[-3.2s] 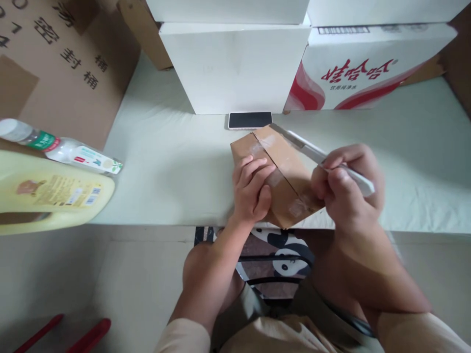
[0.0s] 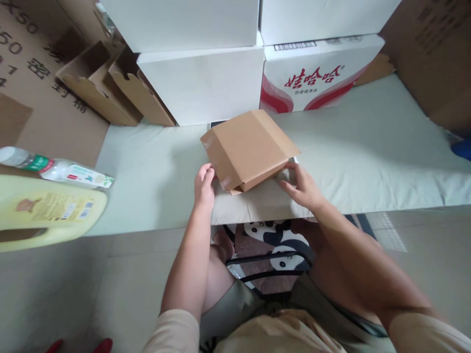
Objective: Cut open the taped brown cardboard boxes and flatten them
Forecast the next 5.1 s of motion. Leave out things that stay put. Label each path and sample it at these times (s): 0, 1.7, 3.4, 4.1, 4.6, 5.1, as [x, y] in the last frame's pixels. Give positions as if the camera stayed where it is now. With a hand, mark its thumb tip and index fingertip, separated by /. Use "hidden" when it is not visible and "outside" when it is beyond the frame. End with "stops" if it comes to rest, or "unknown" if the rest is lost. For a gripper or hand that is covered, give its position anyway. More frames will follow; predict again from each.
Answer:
small brown cardboard box: [249, 150] [262, 184] [273, 172] [463, 111] [374, 81] [374, 81]
left hand: [208, 167]/[211, 166] [225, 179]/[221, 174] [217, 182]/[224, 180] [230, 184]/[235, 184] [231, 185]/[235, 186] [216, 189]/[222, 197]
right hand: [281, 181]/[279, 167] [320, 169]/[315, 176] [305, 175]/[303, 174] outside [339, 130]/[329, 148] [271, 130]/[270, 148]

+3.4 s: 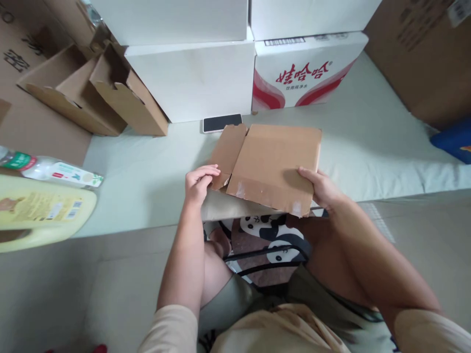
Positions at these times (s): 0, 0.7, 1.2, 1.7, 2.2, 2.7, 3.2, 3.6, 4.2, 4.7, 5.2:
small brown cardboard box: [266, 167] [437, 105] [361, 77] stops
small brown cardboard box: [131, 91] [131, 91] [131, 91] [131, 91] [131, 91] [134, 95] [216, 157] [248, 162] [249, 163] [251, 178] [259, 188]
left hand: [211, 177]/[218, 176] [225, 179]/[229, 180] [225, 181]/[229, 182] [210, 184]/[217, 191] [185, 184]/[196, 187] [180, 180]/[189, 184] [127, 185]/[132, 169] [176, 171]/[198, 159] [192, 157]/[208, 158] [208, 174]/[212, 178] [222, 194]/[207, 180]
right hand: [296, 168]/[295, 168] outside [328, 125]/[320, 143] [263, 125]/[262, 143] [161, 155]/[157, 145] [132, 126]/[140, 122] [208, 159]/[201, 147] [276, 169]/[271, 166] [278, 172]/[298, 143] [298, 179]/[293, 168] [320, 194]/[299, 180]

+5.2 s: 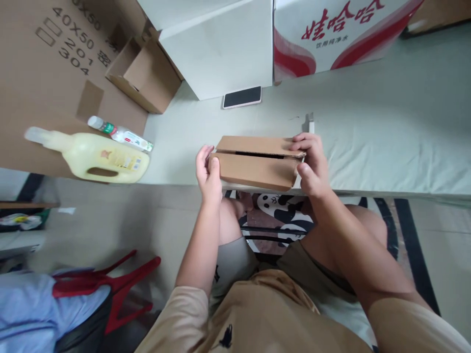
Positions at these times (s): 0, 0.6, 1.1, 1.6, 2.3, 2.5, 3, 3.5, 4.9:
white utility knife: [311, 125] [311, 125] [311, 125] [311, 125] [311, 125] [311, 125] [309, 148] [407, 132] [330, 148]
small brown cardboard box: [258, 161] [258, 160] [245, 138] [262, 138] [259, 146] [262, 147] [260, 148] [300, 144] [298, 143]
left hand: [214, 158]/[209, 147] [217, 153]/[223, 147] [200, 150]/[203, 147] [242, 158]/[250, 163] [239, 169]/[257, 154] [239, 173]/[256, 156] [241, 175]/[257, 155] [291, 175]/[304, 155] [295, 178]/[305, 157]
right hand: [300, 166]/[289, 153] [296, 163]/[286, 150] [280, 174]/[283, 138] [295, 178]/[288, 146] [292, 159]/[284, 146] [293, 159]/[300, 146] [307, 150]/[306, 141] [401, 121]/[386, 115] [330, 155]/[326, 153]

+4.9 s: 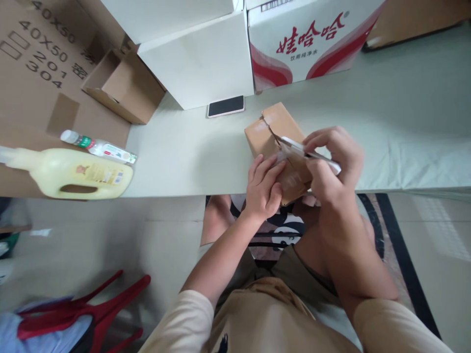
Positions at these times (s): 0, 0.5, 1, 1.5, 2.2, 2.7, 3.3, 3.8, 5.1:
white utility knife: [308, 154] [318, 174] [342, 187] [357, 199] [378, 205] [420, 141] [319, 143] [306, 139] [306, 139]
small brown cardboard box: [280, 150] [283, 148] [285, 151] [286, 150] [286, 151] [281, 153] [256, 153] [244, 148] [233, 179]
left hand: [279, 184]/[286, 164] [280, 184]/[286, 163] [280, 185]/[286, 163] [279, 184]/[286, 162] [278, 185]/[286, 162] [270, 185]/[278, 165] [217, 186]/[223, 174] [214, 178]/[204, 173] [192, 180]/[197, 181]
right hand: [307, 161]/[303, 160] [318, 188]/[312, 197] [337, 188]/[341, 210] [346, 207]/[354, 231] [367, 216]/[384, 233] outside/[408, 146] [309, 148]/[307, 141] unknown

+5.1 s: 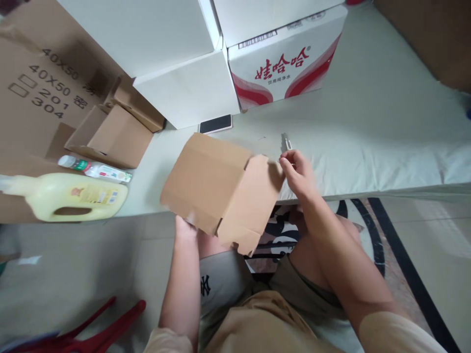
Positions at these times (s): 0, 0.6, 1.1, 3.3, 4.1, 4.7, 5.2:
small brown cardboard box: [223, 193] [284, 177] [389, 10] hidden [342, 53] stops
small brown cardboard box: [110, 136] [110, 136] [110, 136] [162, 161] [207, 163] [222, 170] [221, 173]
left hand: [185, 196]/[189, 197] [192, 199]/[199, 200] [193, 201]/[194, 211] [183, 137]/[178, 136] [190, 142]/[196, 133] [199, 154]/[195, 150] [201, 156]/[203, 150]
right hand: [277, 158]/[279, 162] [336, 174]/[339, 170] [417, 56]/[394, 96] [323, 146]/[330, 139] [231, 171]/[231, 152] [246, 168]/[237, 161] [246, 171]/[237, 175]

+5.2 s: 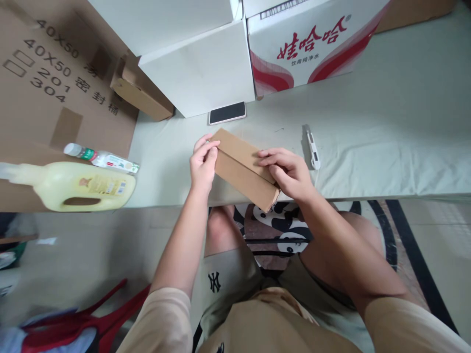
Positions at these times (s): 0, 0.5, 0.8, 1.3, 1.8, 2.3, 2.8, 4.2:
white utility knife: [313, 148] [313, 148] [313, 148] [313, 148] [313, 148] [313, 148] [295, 153] [283, 161]
small brown cardboard box: [245, 169] [245, 169] [243, 173] [229, 164] [248, 153] [250, 154] [251, 154] [269, 142]
left hand: [216, 147]/[217, 141] [213, 153]/[217, 145] [206, 160]/[212, 151] [183, 159]/[187, 151] [248, 188]/[245, 197] [260, 193]/[261, 174] [260, 192]/[261, 175] [297, 203]/[299, 181]
right hand: [269, 167]/[258, 170] [272, 167]/[258, 171] [279, 166]/[266, 167] [263, 168]/[263, 145] [270, 172]/[255, 162] [289, 148]/[280, 138] [305, 163]/[302, 155] [268, 168]/[267, 148]

